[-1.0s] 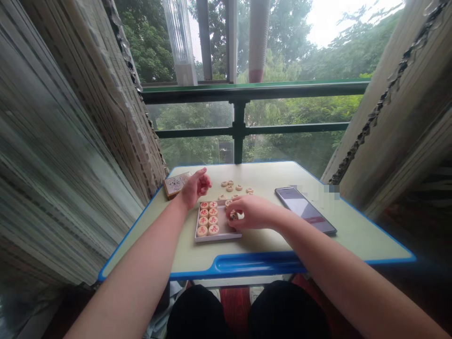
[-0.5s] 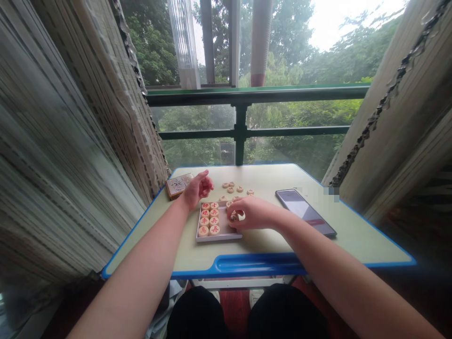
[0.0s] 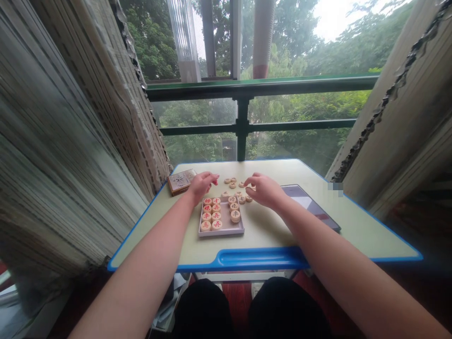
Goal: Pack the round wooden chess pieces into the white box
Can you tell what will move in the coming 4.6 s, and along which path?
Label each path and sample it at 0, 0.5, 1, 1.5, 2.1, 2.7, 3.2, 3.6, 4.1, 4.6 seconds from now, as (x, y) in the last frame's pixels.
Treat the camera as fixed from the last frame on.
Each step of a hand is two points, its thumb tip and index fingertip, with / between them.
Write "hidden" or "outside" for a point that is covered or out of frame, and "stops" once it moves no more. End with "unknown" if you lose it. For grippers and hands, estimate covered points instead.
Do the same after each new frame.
round wooden chess piece: (242, 185) (242, 185) (242, 184) (238, 184) (235, 223) stops
left hand: (220, 175)/(217, 181) (226, 187)/(223, 192) (225, 178)/(224, 191) (220, 171)/(224, 190) (217, 169)/(224, 190) (215, 168)/(223, 188) (219, 172)/(224, 189) (222, 174)/(223, 190) (222, 180)/(224, 191) (223, 181)/(223, 191)
right hand: (247, 187)/(243, 187) (243, 190)/(242, 190) (240, 187)/(242, 185) (238, 186)/(234, 186) (237, 223)/(235, 224) (239, 222)/(236, 224) (244, 224)/(232, 225) (243, 224)/(232, 223) (241, 222)/(234, 225) (240, 210)/(236, 211)

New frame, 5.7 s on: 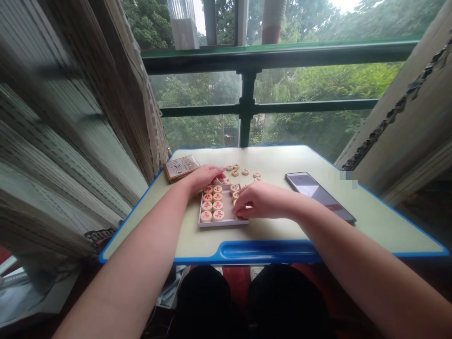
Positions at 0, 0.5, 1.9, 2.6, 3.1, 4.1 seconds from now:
right hand: (244, 212)/(238, 219) (245, 190)/(238, 189) (242, 201)/(238, 199) (243, 207)/(239, 203) (250, 176)/(248, 177) (261, 171)/(253, 169)

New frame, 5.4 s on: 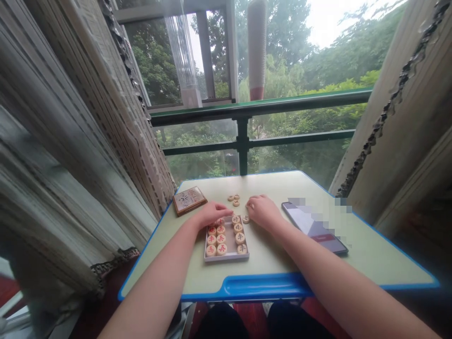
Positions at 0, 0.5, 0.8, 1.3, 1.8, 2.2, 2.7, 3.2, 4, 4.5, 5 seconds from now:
round wooden chess piece: (249, 207) (242, 210) (241, 244) (239, 247) stops
right hand: (249, 206)/(246, 208) (242, 215)/(239, 208) (243, 248)/(241, 245) (243, 257)/(241, 249) (243, 253)/(239, 251) (244, 253)/(238, 251) (244, 250)/(238, 247) (245, 209)/(239, 203) (243, 203)/(238, 203) (237, 202)/(234, 197) (243, 201)/(242, 202)

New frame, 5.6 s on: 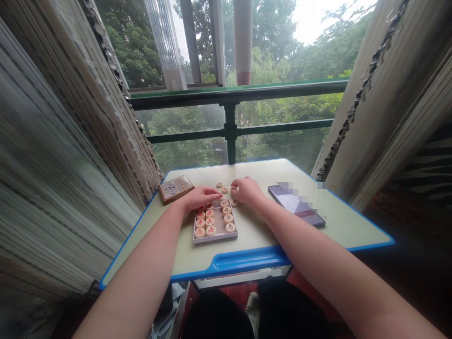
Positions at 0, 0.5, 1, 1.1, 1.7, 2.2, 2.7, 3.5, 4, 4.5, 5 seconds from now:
round wooden chess piece: (234, 190) (221, 192) (216, 200) (216, 200) (216, 202) (216, 206) stops
round wooden chess piece: hidden (217, 196) (210, 193) (210, 193) (211, 192) (210, 192) (211, 191) (217, 186) (215, 189) (215, 192) hidden
left hand: (222, 197)/(222, 198) (220, 196)/(220, 196) (214, 189)/(214, 190) (214, 189)/(214, 190) (214, 189)/(213, 190) (214, 189)/(213, 190) (212, 189)/(212, 190) (214, 186)/(214, 183) (215, 193)/(217, 186) (214, 195)/(216, 189) (209, 184)/(208, 182)
right hand: (232, 190)/(231, 187) (223, 195)/(218, 189) (219, 203)/(214, 199) (219, 203)/(214, 203) (218, 205)/(212, 201) (219, 208)/(208, 202) (217, 207)/(215, 208) (221, 190)/(219, 187) (215, 192)/(216, 188) (218, 194)/(218, 193) (238, 185)/(232, 184)

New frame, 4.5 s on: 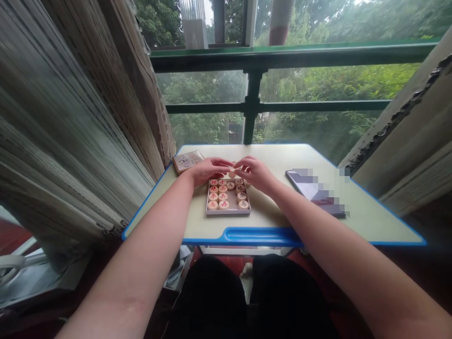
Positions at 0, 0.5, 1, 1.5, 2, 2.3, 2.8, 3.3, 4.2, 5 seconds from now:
round wooden chess piece: hidden (248, 182) (249, 182) (246, 176) (244, 174) (242, 174) (243, 175) (242, 174) (239, 172) (239, 172)
left hand: (231, 171)/(233, 166) (225, 160)/(224, 159) (222, 169)/(226, 163) (226, 169)/(228, 167) (224, 174)/(231, 173) (224, 173)/(231, 173) (229, 175)/(231, 170) stops
right hand: (235, 171)/(234, 170) (256, 165)/(249, 163) (251, 184)/(252, 172) (249, 180)/(247, 171) (250, 178)/(245, 172) (247, 179)/(241, 177) (250, 176)/(247, 172) (245, 179)/(239, 175) (238, 175)/(238, 170) (238, 175)/(238, 170)

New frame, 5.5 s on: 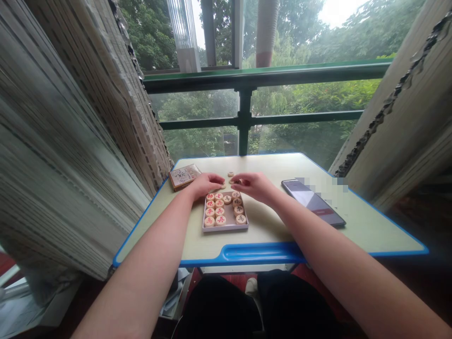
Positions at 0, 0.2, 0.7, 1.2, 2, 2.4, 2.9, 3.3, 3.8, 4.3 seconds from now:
right hand: (232, 186)/(232, 183) (233, 187)/(231, 183) (234, 188)/(229, 178) (232, 185)/(229, 178) (235, 185)/(233, 180) (233, 186)/(233, 180) (232, 190)/(229, 184) (233, 188)/(228, 180) (240, 176)/(234, 174) (233, 180)/(230, 174)

